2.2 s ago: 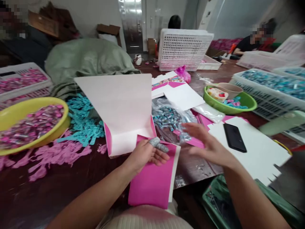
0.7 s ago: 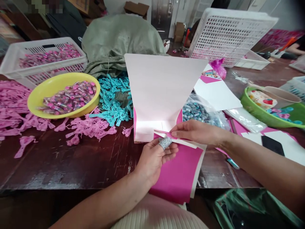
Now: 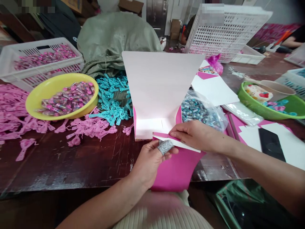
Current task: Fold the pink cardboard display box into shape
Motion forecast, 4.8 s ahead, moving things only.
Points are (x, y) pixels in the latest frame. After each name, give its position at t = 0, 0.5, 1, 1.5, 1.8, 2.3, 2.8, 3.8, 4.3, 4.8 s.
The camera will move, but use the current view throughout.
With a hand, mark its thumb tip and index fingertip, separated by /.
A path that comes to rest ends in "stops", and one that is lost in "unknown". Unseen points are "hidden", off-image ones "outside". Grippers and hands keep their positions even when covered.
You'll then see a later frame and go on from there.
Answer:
pink cardboard insert sheet: (175, 164) (199, 120) (156, 162) (153, 167) (146, 149) (148, 152) (149, 155) (148, 162) (147, 160) (134, 116)
left hand: (173, 141)/(172, 144) (127, 143)/(117, 132) (147, 131)/(148, 128) (145, 134)/(148, 134) (155, 138)/(156, 141) (151, 118)/(150, 128) (153, 137)/(152, 135) (152, 141)/(152, 143) (158, 141)/(153, 138) (42, 205)/outside
right hand: (173, 133)/(172, 139) (231, 114)/(225, 112) (176, 132)/(171, 127) (168, 136)/(167, 135) (167, 118)/(167, 122) (155, 117)/(158, 124) (151, 130)/(149, 129) (154, 136)/(149, 138) (159, 147)/(150, 136) unknown

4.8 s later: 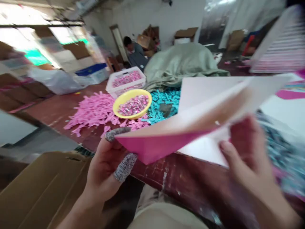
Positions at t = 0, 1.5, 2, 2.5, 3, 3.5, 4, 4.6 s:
pink display box with white lid: (207, 108) (207, 108) (207, 108) (207, 126) (192, 119) (199, 120) (203, 115) (201, 116)
pink cardboard insert sheet: (195, 124) (195, 138) (206, 136) (208, 153) (201, 158) (196, 153) (204, 151) (198, 148)
left hand: (140, 157)/(130, 130) (171, 129)/(166, 121) (187, 123)/(181, 113) (193, 152)/(183, 135) (201, 147)/(186, 140) (170, 142)/(168, 131) (198, 144)/(193, 133) (171, 144)/(169, 135)

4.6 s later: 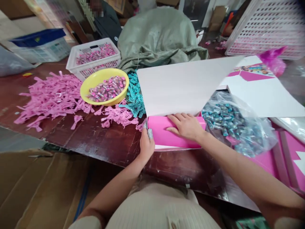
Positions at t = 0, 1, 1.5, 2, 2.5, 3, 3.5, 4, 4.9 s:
pink display box with white lid: (177, 101) (174, 99) (173, 98) (168, 100) (179, 101) (196, 93) (184, 98) stops
pink cardboard insert sheet: (174, 132) (176, 131) (177, 128) (171, 133) (173, 135) (181, 126) (178, 130) stops
pink plastic toy piece: (141, 126) (141, 126) (141, 126) (141, 126) (141, 126) (141, 126) (141, 131) (139, 127) (125, 124)
small pink-capped bottle: hidden hidden hidden hidden hidden hidden hidden (105, 98) (133, 121)
left hand: (150, 131)/(148, 122) (168, 123)/(165, 115) (167, 121)/(164, 114) (165, 120)/(161, 120) (165, 125)/(166, 122) (178, 140)/(180, 130) (144, 141)/(143, 132) (146, 139)/(148, 139) (127, 131)/(132, 130)
right hand: (167, 129)/(169, 116) (214, 123)/(212, 122) (201, 126)/(203, 122) (176, 119)/(178, 117) (179, 123)/(183, 123) (187, 124)/(191, 119) (133, 110)/(131, 108) (102, 100)/(106, 99) (134, 123)/(131, 121)

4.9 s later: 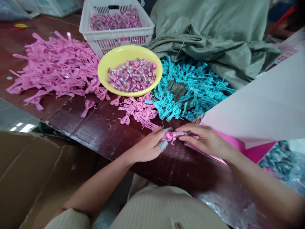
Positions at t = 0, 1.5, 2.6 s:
pink plastic toy piece: (169, 136) (127, 123) (184, 151)
small pink-capped bottle: (179, 134) (140, 120) (191, 145)
left hand: (164, 142)/(171, 141) (132, 128)/(132, 128) (178, 152)/(175, 155)
right hand: (183, 139)/(176, 132) (140, 120)/(132, 116) (193, 163)/(187, 154)

